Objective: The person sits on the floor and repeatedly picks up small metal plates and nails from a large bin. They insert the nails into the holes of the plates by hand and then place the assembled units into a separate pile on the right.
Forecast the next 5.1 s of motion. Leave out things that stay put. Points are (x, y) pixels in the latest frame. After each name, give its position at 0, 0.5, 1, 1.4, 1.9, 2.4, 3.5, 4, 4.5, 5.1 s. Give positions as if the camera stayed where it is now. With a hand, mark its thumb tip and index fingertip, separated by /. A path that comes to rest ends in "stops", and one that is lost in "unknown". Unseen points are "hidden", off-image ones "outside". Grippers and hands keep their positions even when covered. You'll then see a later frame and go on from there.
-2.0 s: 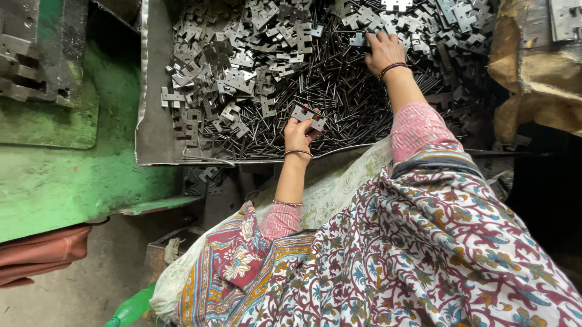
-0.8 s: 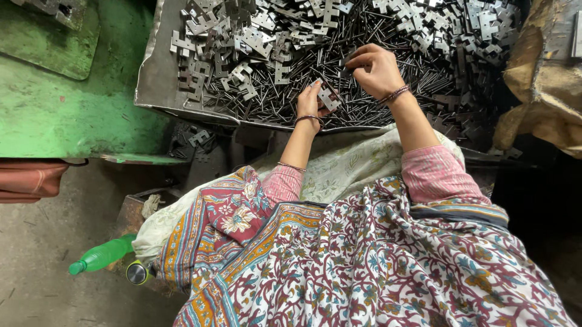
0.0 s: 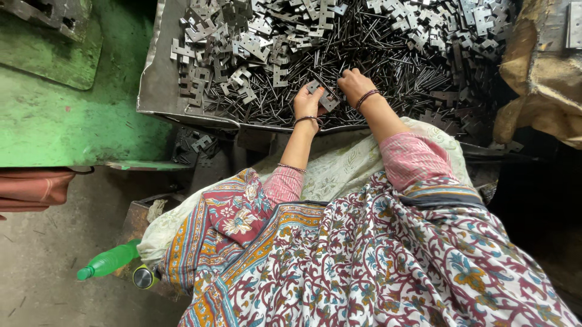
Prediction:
notched steel hinge plate: (322, 95) (324, 95) (322, 94) (314, 89) (313, 86) (319, 88) (316, 88) (313, 89) (307, 83) (314, 88)
notched steel hinge plate: (354, 64) (353, 65) (353, 65) (320, 87) (316, 84) (323, 86) (318, 87) (315, 88) (309, 84) (316, 88)
left hand: (322, 87)/(320, 82) (324, 88)/(315, 73) (320, 89)/(317, 80) (312, 89)/(316, 80) (309, 88)/(314, 80) (314, 89)/(312, 77) (316, 94)/(313, 80) (314, 90)/(312, 81) (308, 86)/(301, 70) (309, 89)/(304, 69)
right hand: (351, 89)/(346, 87) (358, 87)/(355, 71) (355, 73)/(352, 58) (330, 93)/(327, 85) (327, 102)/(321, 88) (335, 88)/(329, 81) (322, 104)/(327, 90) (320, 103)/(322, 92) (316, 98)/(316, 88) (320, 103)/(321, 88)

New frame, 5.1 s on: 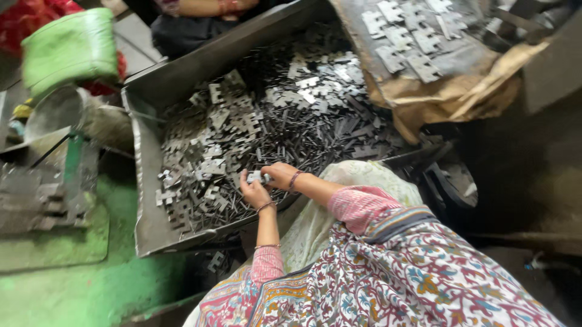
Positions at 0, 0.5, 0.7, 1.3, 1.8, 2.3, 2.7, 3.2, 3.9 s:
notched steel hinge plate: (257, 178) (258, 171) (277, 142) (458, 40) (452, 48) (456, 51) (452, 51) hidden hidden
notched steel hinge plate: (259, 177) (259, 170) (277, 142) (458, 40) (452, 48) (456, 51) (452, 51) hidden hidden
left hand: (255, 180)/(245, 169) (254, 180)/(244, 173) (266, 174)/(256, 167) (285, 172)/(286, 169) (286, 173)/(287, 171) (288, 172)/(290, 171) (284, 172)/(284, 172) (290, 175)/(275, 166) (282, 175)/(270, 171)
right hand: (267, 186)/(263, 176) (270, 177)/(268, 166) (288, 151)/(285, 140) (456, 53)/(462, 38) (453, 59)/(464, 56) (457, 62)/(463, 55) (454, 65)/(454, 54) (353, 138)/(352, 133) (346, 138)/(339, 130)

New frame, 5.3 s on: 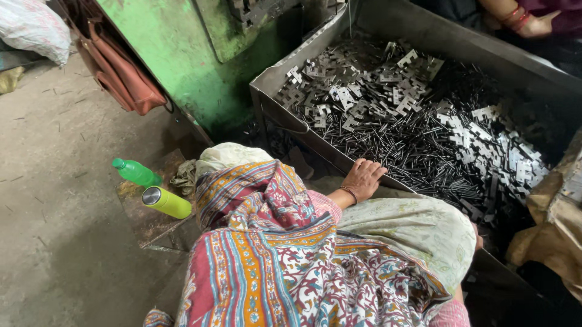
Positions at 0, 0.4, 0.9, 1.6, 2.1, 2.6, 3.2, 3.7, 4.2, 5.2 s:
notched steel hinge plate: (354, 140) (354, 140) (354, 140) (354, 140) (354, 140) (354, 140) (354, 140) (348, 137) (358, 148) (381, 175)
left hand: (379, 182)/(385, 169) (377, 180)/(386, 169) (376, 182)/(385, 171) (369, 180)/(378, 173) (370, 180)/(379, 174) (371, 185)/(382, 176) (372, 158)/(368, 156) (345, 145)/(342, 130) (375, 162)/(380, 167) (388, 172)/(387, 172)
right hand: (446, 219)/(453, 207) (448, 220)/(456, 210) (445, 225)/(454, 217) (439, 228)/(449, 219) (441, 228)/(452, 218) (441, 232)/(450, 223) (438, 238)/(446, 231) (434, 248)/(442, 243) (436, 250)/(446, 244) (440, 251)/(451, 242)

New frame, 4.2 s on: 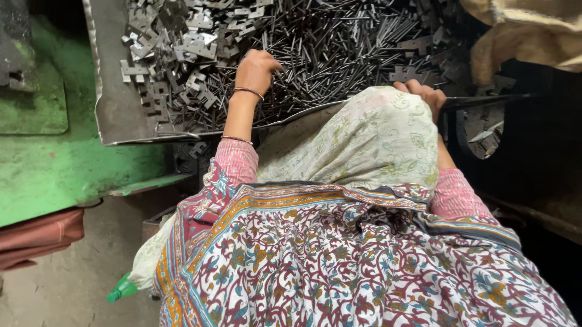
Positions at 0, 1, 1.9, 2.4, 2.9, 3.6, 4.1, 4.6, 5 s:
notched steel hinge plate: (244, 66) (284, 80) (288, 86) (282, 83) (279, 78) (280, 82) (276, 80) (282, 79) (284, 77)
left hand: (267, 68)/(276, 69) (287, 68)/(287, 66) (297, 79)/(297, 79) (293, 84)/(293, 80) (290, 81)/(289, 76) (292, 85)/(291, 80) (291, 80)/(290, 75) (296, 79)/(294, 72) (298, 78)/(295, 75)
right hand: (393, 101)/(397, 87) (396, 99)/(399, 83) (380, 49)/(375, 30) outside outside outside outside (400, 2)/outside outside

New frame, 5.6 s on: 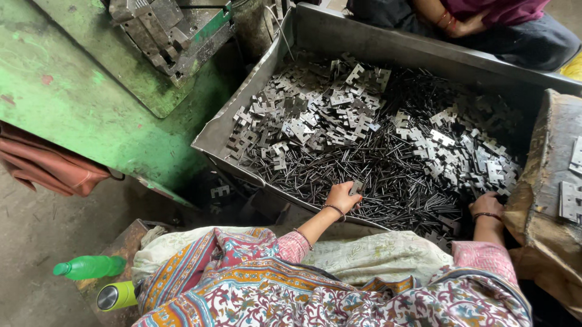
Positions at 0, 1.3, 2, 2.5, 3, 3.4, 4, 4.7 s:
notched steel hinge plate: (356, 188) (356, 186) (349, 187) (344, 190) (345, 190) (345, 191) (350, 189) (345, 195)
handful of steel hinge plates: (482, 188) (465, 193) (387, 183) (399, 190) stops
left hand: (359, 195)/(359, 191) (360, 191)/(358, 187) (355, 193)/(356, 189) (350, 193)/(350, 188) (349, 190)/(351, 189) (348, 190)/(351, 188) (355, 191)/(355, 183) (347, 193)/(349, 186)
right hand: (468, 198)/(502, 185) (464, 197)/(468, 198) (401, 186)/(398, 179) (369, 193)/(368, 188) (370, 196)/(370, 189) (373, 206)/(373, 199) (376, 194)/(381, 188) (371, 198)/(373, 188)

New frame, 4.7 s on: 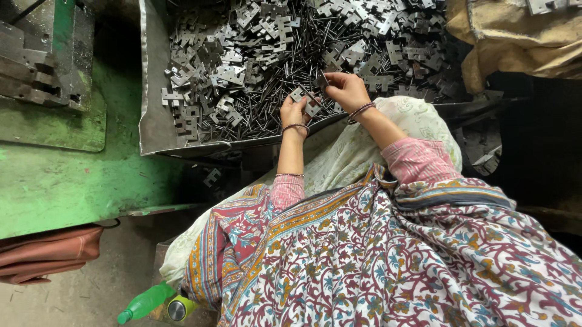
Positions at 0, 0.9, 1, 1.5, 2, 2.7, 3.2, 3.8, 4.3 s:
notched steel hinge plate: (305, 102) (304, 99) (305, 100) (306, 95) (301, 95) (306, 84) (476, 11) (514, 5) outside
notched steel hinge plate: (322, 82) (305, 95) (306, 98) (308, 94) (303, 94) (307, 84) (476, 11) (514, 5) outside
thin steel nail: (308, 94) (307, 105) (307, 106) hidden hidden hidden hidden hidden hidden
left hand: (305, 98)/(303, 91) (298, 102)/(304, 91) (298, 102)/(303, 89) (299, 100)/(302, 89) (298, 99)/(301, 90) (295, 92)/(300, 85) (328, 99)/(330, 93) (331, 102)/(333, 97) (331, 102)/(333, 98)
right hand: (327, 88)/(323, 77) (311, 96)/(305, 87) (317, 95)/(309, 85) (311, 106)/(310, 89) (310, 107)/(310, 94) (315, 93)/(314, 84) (471, 33)/(482, 19) (501, 26)/(521, 12) (500, 16)/(520, 1)

